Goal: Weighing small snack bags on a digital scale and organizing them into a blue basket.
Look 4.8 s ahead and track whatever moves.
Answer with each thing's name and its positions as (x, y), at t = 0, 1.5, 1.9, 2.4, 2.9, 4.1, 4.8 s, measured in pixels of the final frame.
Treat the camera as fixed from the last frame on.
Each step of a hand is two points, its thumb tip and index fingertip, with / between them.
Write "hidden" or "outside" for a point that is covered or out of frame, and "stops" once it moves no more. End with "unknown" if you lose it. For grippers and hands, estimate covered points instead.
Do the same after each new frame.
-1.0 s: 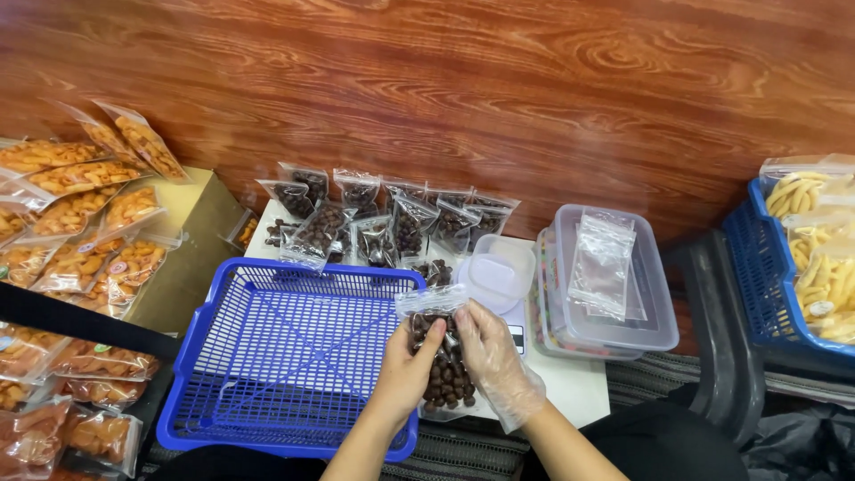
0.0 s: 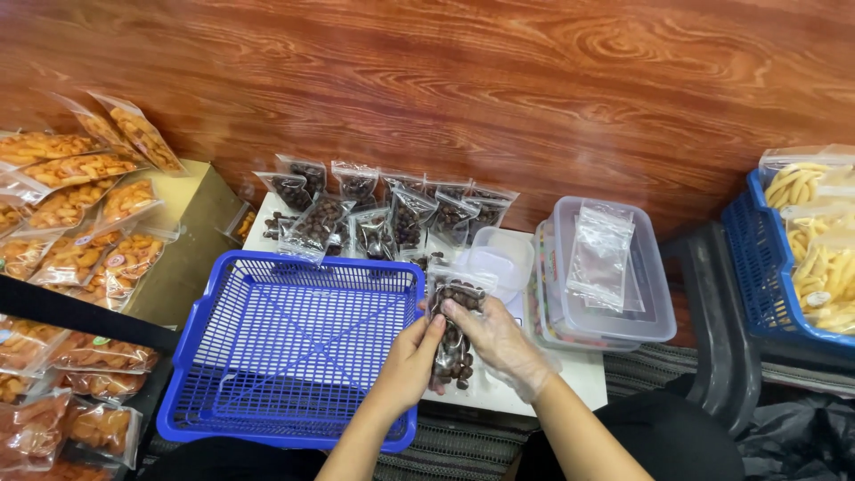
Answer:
clear zip bag of dark brown snack balls: (454, 331) (437, 322) (433, 308) (435, 327) (443, 338) (446, 348) (429, 330)
left hand: (443, 319)/(460, 327) (413, 306)/(438, 317) (438, 315)/(438, 305) (429, 312)/(442, 316) (458, 338)/(454, 311) (443, 320)/(446, 344) (433, 319)/(416, 320)
right hand: (444, 302)/(469, 311) (431, 329)/(445, 345) (448, 323)/(452, 324) (445, 314)/(449, 306) (451, 297)/(444, 313) (444, 306)/(426, 302) (449, 307)/(447, 312)

